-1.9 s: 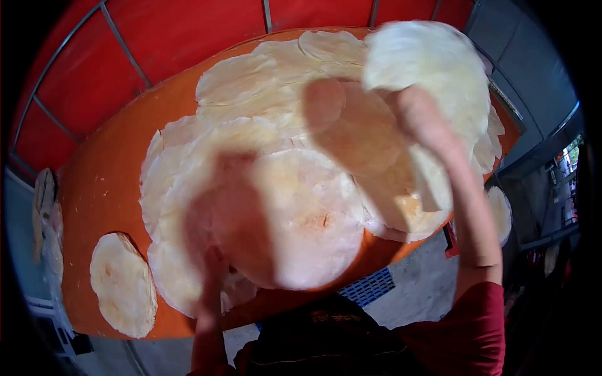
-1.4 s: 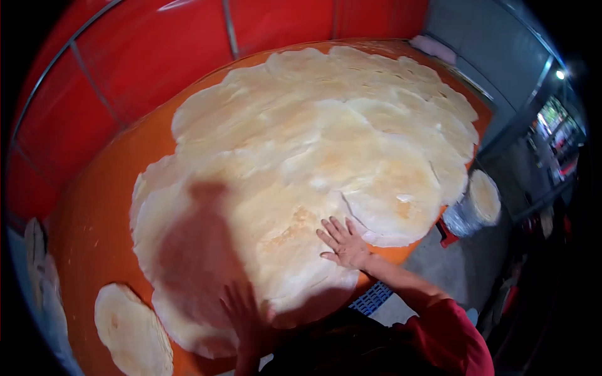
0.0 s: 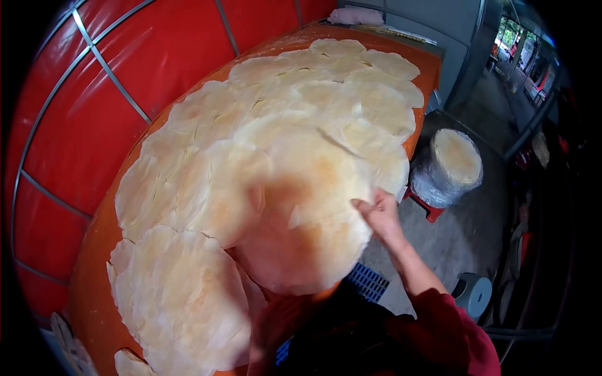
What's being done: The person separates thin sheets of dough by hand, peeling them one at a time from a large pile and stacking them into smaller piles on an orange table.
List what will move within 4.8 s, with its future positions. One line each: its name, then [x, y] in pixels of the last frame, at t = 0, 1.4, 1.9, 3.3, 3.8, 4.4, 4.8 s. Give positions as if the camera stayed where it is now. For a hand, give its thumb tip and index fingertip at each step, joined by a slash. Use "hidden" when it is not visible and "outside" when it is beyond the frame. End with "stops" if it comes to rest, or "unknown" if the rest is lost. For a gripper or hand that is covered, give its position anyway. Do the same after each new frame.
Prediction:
stack of round dough sheets: hidden [205, 293] [223, 326] [215, 329] [191, 326] [194, 343] [215, 338]
thin round dough sheet: hidden [114, 225] [160, 305] hidden hidden hidden hidden
thin round dough sheet: hidden hidden hidden [161, 306] [180, 332] hidden hidden
left hand: [278, 303]/[290, 293] [185, 336]/[183, 329] [186, 342]/[188, 337] [193, 355]/[182, 354] [182, 365]/[189, 356] [163, 353]/[170, 344] [182, 347]/[182, 344]
right hand: [354, 200]/[353, 191] [141, 251]/[137, 251] [199, 322]/[189, 316] [192, 333]/[182, 323] [218, 364]/[199, 358] outside/[222, 373] outside

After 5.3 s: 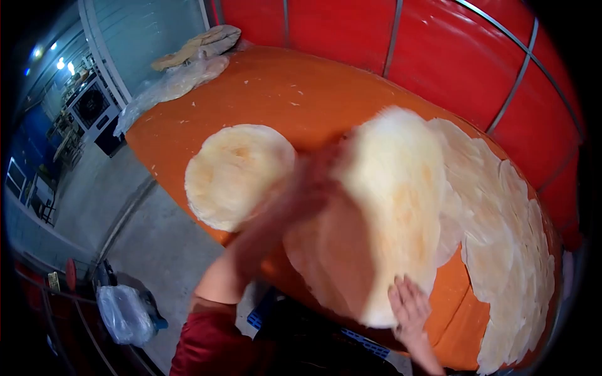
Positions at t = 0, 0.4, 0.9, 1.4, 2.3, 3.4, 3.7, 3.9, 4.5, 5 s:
stack of round dough sheets: [381, 216] [239, 172] [239, 170] [240, 174] stops
stack of round dough sheets: hidden hidden hidden hidden [406, 202] [375, 220] [388, 213] [395, 214] [378, 219] [380, 220]
left hand: [337, 184]/[338, 152] [195, 193]/[195, 180] [192, 171]/[195, 170] [194, 175]/[190, 168] [327, 268]/[329, 262] [342, 241]/[342, 241] [339, 239]/[339, 240] [342, 240]/[343, 243] [346, 250]/[350, 251] [341, 253]/[342, 251]
right hand: [398, 306]/[393, 291] [277, 200]/[267, 191] [280, 187]/[271, 165] [303, 149]/[310, 145] [386, 233]/[392, 221] [419, 206]/[414, 205] [408, 220]/[403, 215] [392, 230]/[392, 222] [358, 256]/[362, 246] [359, 256]/[360, 244]

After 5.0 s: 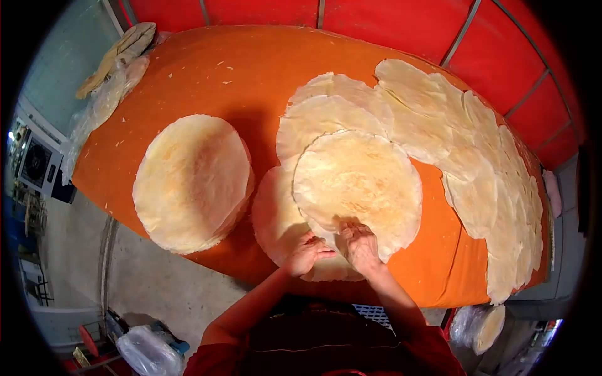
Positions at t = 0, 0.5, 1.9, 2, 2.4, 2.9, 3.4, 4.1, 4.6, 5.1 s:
stack of round dough sheets: [357, 193] [355, 194] [326, 218] [322, 210] [312, 225] [316, 204] [321, 217] [314, 210] [310, 218] [314, 221]
thin round dough sheet: [331, 127] [331, 127] [338, 138] [338, 126] [334, 176] [316, 197] hidden hidden hidden hidden
thin round dough sheet: [331, 89] [331, 89] [331, 89] [331, 89] [331, 89] [331, 89] [357, 139] [321, 206] hidden hidden
left hand: [325, 239]/[326, 236] [326, 232]/[330, 228] [296, 196]/[293, 171] [280, 207]/[269, 178] [258, 239]/[252, 224] [279, 267]/[290, 240] [282, 261]/[278, 234] [274, 252]/[278, 232] [239, 219]/[263, 208] [258, 229]/[261, 204]
right hand: [345, 237]/[343, 225] [342, 251]/[346, 230] [326, 175]/[327, 165] [352, 154]/[350, 149] [339, 234]/[329, 220] [311, 257]/[306, 237] [411, 183]/[406, 165] [307, 264]/[303, 246] [325, 277]/[321, 274] [348, 284]/[335, 263]

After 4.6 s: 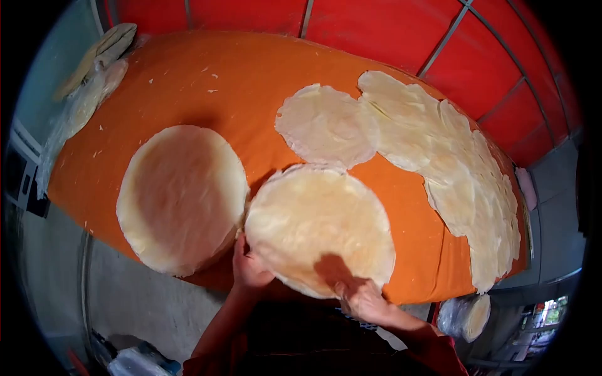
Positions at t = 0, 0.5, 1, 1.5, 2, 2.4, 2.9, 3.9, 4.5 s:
stack of round dough sheets: [320, 231] [325, 234] [348, 229] [344, 231] [430, 194] [350, 210] [353, 221] [351, 214] [177, 199]
left hand: [246, 237]/[268, 223] [270, 246]/[268, 219] [293, 235]/[297, 226] [306, 254]/[297, 234] [302, 254]/[293, 241] [265, 224]/[287, 230] [302, 205]/[288, 198] [307, 207]/[305, 192] [132, 234]/[128, 226]
right hand: [339, 286]/[334, 284] [363, 290]/[349, 272] [411, 235]/[404, 231] [397, 250]/[397, 238] [472, 165]/[474, 141] [342, 273]/[337, 256] [413, 229]/[416, 228] [396, 235]/[400, 225] [228, 167]/[228, 159]

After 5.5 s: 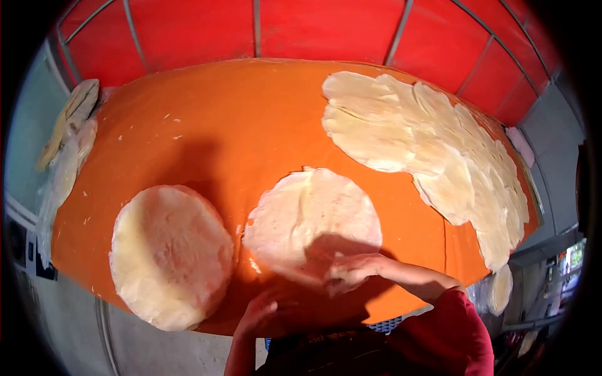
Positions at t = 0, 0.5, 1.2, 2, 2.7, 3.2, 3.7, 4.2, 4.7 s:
thin round dough sheet: [313, 224] [321, 245] [290, 258] stops
thin round dough sheet: [369, 136] [379, 133] [397, 205] [388, 229] [374, 238] [374, 239] [363, 274] [358, 271] hidden
thin round dough sheet: hidden hidden hidden [432, 136] [456, 155] [447, 125] [373, 217] [369, 225] [363, 239]
left hand: [277, 303]/[283, 293] [304, 302]/[303, 298] [361, 258]/[350, 249] [360, 260]/[359, 253] [333, 276]/[336, 281] [335, 278]/[341, 277] [335, 280]/[341, 278] [355, 265]/[372, 280] [319, 262]/[310, 257]
right hand: [333, 274]/[335, 267] [383, 175]/[380, 164] [389, 257]/[384, 252] [371, 262]/[366, 254] [473, 107]/[468, 101] [436, 176]/[428, 170] [382, 268]/[378, 264] [400, 262]/[392, 251] [377, 296]/[376, 280]

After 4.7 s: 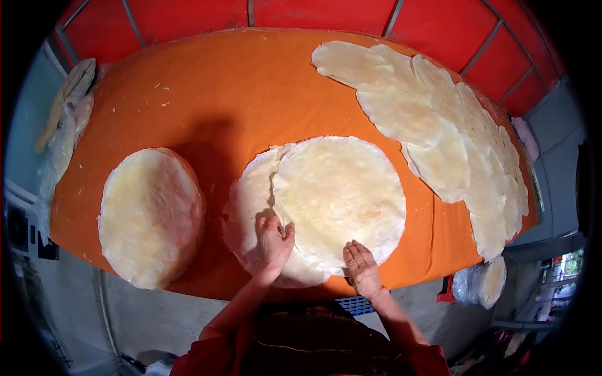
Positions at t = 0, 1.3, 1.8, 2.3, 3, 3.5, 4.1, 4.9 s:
thin round dough sheet: [339, 204] [297, 213] [293, 214] [293, 214] [293, 214] [293, 214] hidden hidden
thin round dough sheet: [400, 113] [400, 113] [405, 118] [425, 180] [406, 208] hidden hidden hidden
thin round dough sheet: hidden [441, 158] [441, 158] [441, 158] [413, 161] [400, 193] [335, 177] [319, 214]
left hand: [289, 225]/[280, 219] [288, 263]/[275, 235] [338, 275]/[326, 255] [414, 210]/[402, 190] [389, 218]/[386, 213] [376, 209]/[378, 202] [314, 204]/[320, 192] [243, 269]/[209, 260]
right hand: [350, 267]/[347, 249] [357, 262]/[351, 247] [425, 143]/[424, 136] [422, 229]/[414, 202] [460, 162]/[467, 164] [410, 233]/[406, 220] [407, 231]/[403, 212] [399, 235]/[396, 217]

